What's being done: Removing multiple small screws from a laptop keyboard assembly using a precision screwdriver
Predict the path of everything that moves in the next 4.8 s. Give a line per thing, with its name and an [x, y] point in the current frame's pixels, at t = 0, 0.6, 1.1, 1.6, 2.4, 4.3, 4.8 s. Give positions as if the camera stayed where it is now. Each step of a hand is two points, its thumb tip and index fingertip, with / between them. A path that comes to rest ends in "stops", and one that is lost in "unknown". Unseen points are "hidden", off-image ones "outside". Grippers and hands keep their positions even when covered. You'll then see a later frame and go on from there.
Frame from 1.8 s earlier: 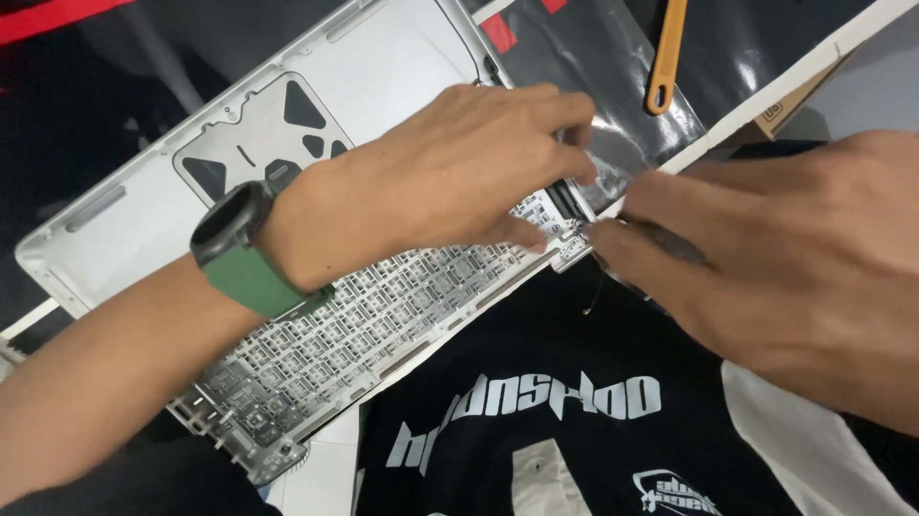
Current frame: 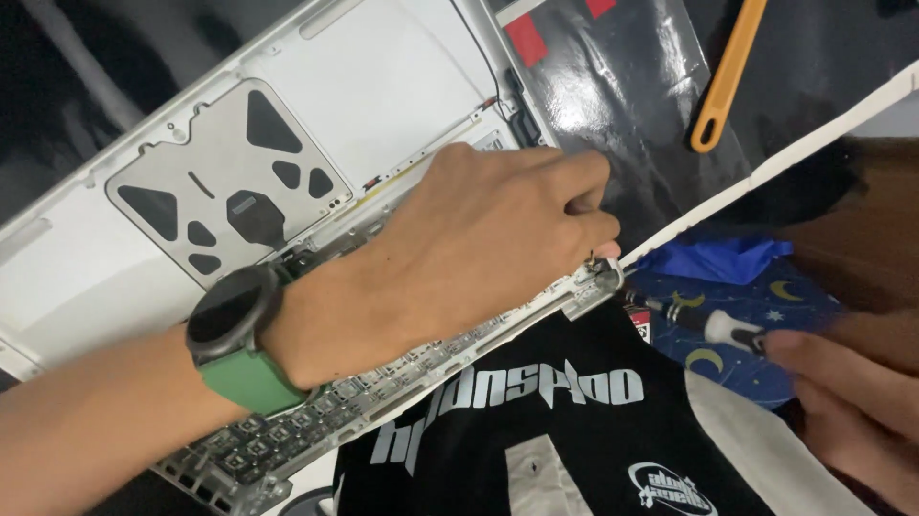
precision screwdriver with yellow label: [725, 330] [728, 317] [693, 319] [681, 236] [662, 113] stops
silver laptop top case with keyboard: [287, 251] [287, 251] [287, 251] [252, 225] [297, 269] stops
left hand: [590, 260]/[577, 237] [598, 241]/[574, 229] [614, 231]/[579, 222] [528, 309]/[542, 312] [386, 436]/[317, 336] unknown
right hand: [806, 432]/[766, 361] [770, 389]/[752, 357] [728, 422]/[687, 323] unknown

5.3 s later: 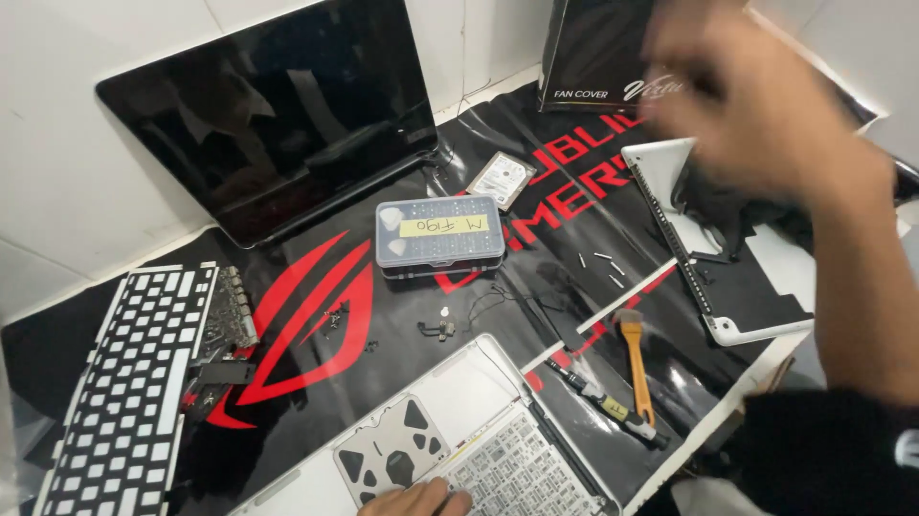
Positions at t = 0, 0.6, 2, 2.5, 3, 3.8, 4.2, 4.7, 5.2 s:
precision screwdriver with yellow label: [607, 404] [603, 397] [647, 387] [677, 476] [667, 453] [621, 405] [604, 405] stops
left hand: [492, 507]/[455, 511] outside outside/[535, 483] outside/[531, 483] outside/[544, 475] outside/[522, 456] stops

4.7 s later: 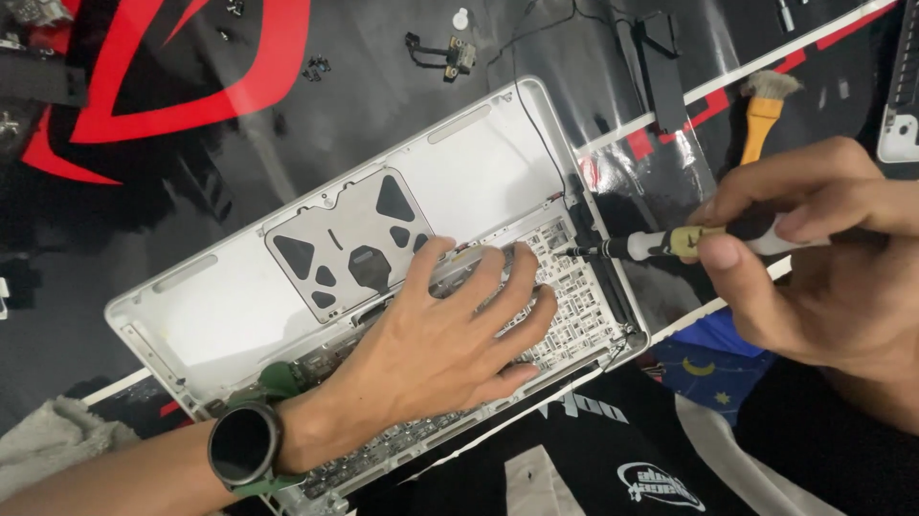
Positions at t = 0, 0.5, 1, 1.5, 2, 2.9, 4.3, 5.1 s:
precision screwdriver with yellow label: [689, 244] [685, 241] [684, 248] [691, 239] [690, 222] [703, 226] hidden hidden
left hand: [546, 370]/[540, 284] [547, 371]/[542, 286] [546, 374]/[543, 286] [545, 376]/[543, 290] [543, 377]/[542, 293] [542, 379]/[542, 294] [607, 298]/[575, 274] [584, 288]/[546, 284]
right hand: [709, 235]/[807, 221] [700, 232]/[801, 221] [699, 250]/[801, 241] [692, 236]/[794, 219] [692, 199]/[801, 173] [684, 226]/[782, 204] [641, 320]/[602, 262] [718, 269]/[605, 272]

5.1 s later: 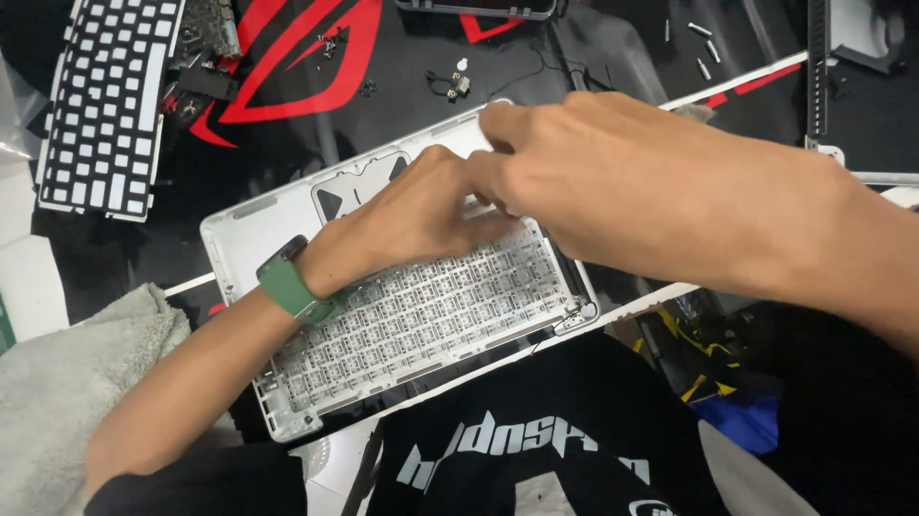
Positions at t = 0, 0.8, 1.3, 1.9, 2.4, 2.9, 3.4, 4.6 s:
precision screwdriver with yellow label: hidden [332, 148] [335, 141] [340, 146] [343, 147] [345, 133] [526, 143] [682, 221]
left hand: [520, 234]/[486, 221] [429, 187]/[417, 173] [400, 169]/[396, 176] [400, 166]/[389, 187] [403, 167]/[390, 190] [408, 171]/[397, 164] [479, 233]/[486, 209] [522, 219]/[541, 215]
right hand: [577, 177]/[506, 183] [460, 214]/[452, 200] [467, 58]/[463, 44] [463, 72]/[459, 68] [459, 73]/[459, 71] [439, 43]/[422, 2] [513, 210]/[544, 3] [686, 213]/[689, 217]

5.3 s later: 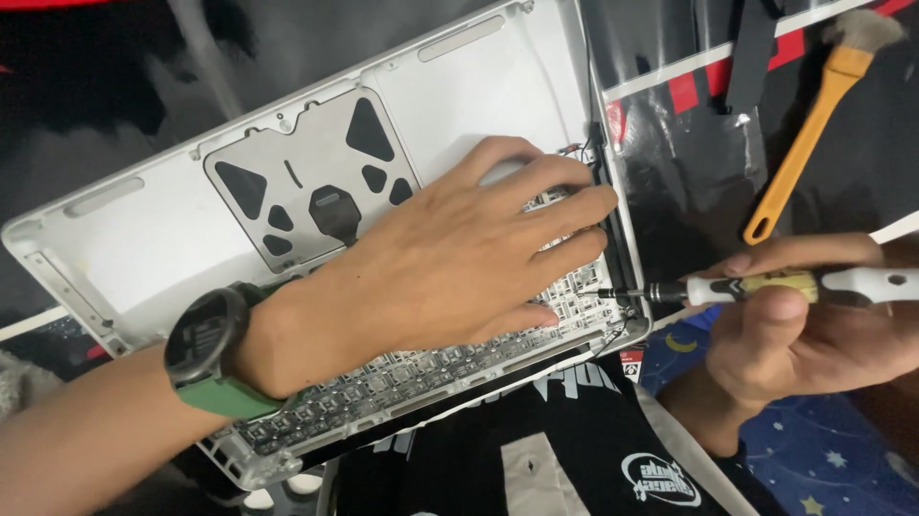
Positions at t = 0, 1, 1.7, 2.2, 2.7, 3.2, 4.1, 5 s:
precision screwdriver with yellow label: [768, 288] [770, 302] [658, 445] [700, 369] [659, 358] [627, 384] [635, 378] [536, 207]
left hand: [547, 321]/[583, 238] [547, 326]/[579, 240] [542, 330]/[574, 244] [539, 333]/[565, 251] [539, 339]/[557, 264] [582, 381]/[650, 345] [586, 347]/[619, 329] [611, 353]/[578, 319]
right hand: [786, 289]/outside [768, 301]/[856, 272] [620, 432]/[657, 444] [695, 423]/[673, 388] [699, 425]/[659, 369] [639, 406]/[637, 384] [651, 391]/[625, 357] [643, 329]/[644, 269]

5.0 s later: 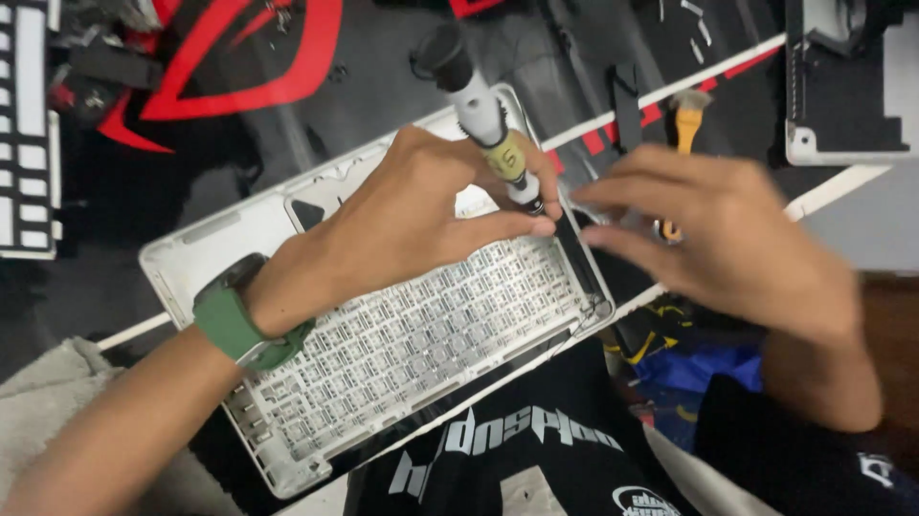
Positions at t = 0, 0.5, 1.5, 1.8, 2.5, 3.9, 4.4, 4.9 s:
precision screwdriver with yellow label: [500, 151] [374, 16] [489, 32] [668, 223] [678, 264] hidden [621, 303] [633, 314]
left hand: [556, 231]/[536, 222] [486, 105]/[477, 85] [486, 164]/[486, 72] [561, 273]/[572, 228] [538, 251]/[570, 247] [510, 272]/[585, 255] [585, 319]/[630, 290] [592, 325]/[623, 278]
right hand: [585, 246]/[575, 206] [533, 161]/[536, 147] [556, 53]/outside [623, 251]/[630, 216] [650, 286]/[754, 182] [638, 354]/[592, 288] [661, 338]/[606, 303] [641, 345]/[603, 293]

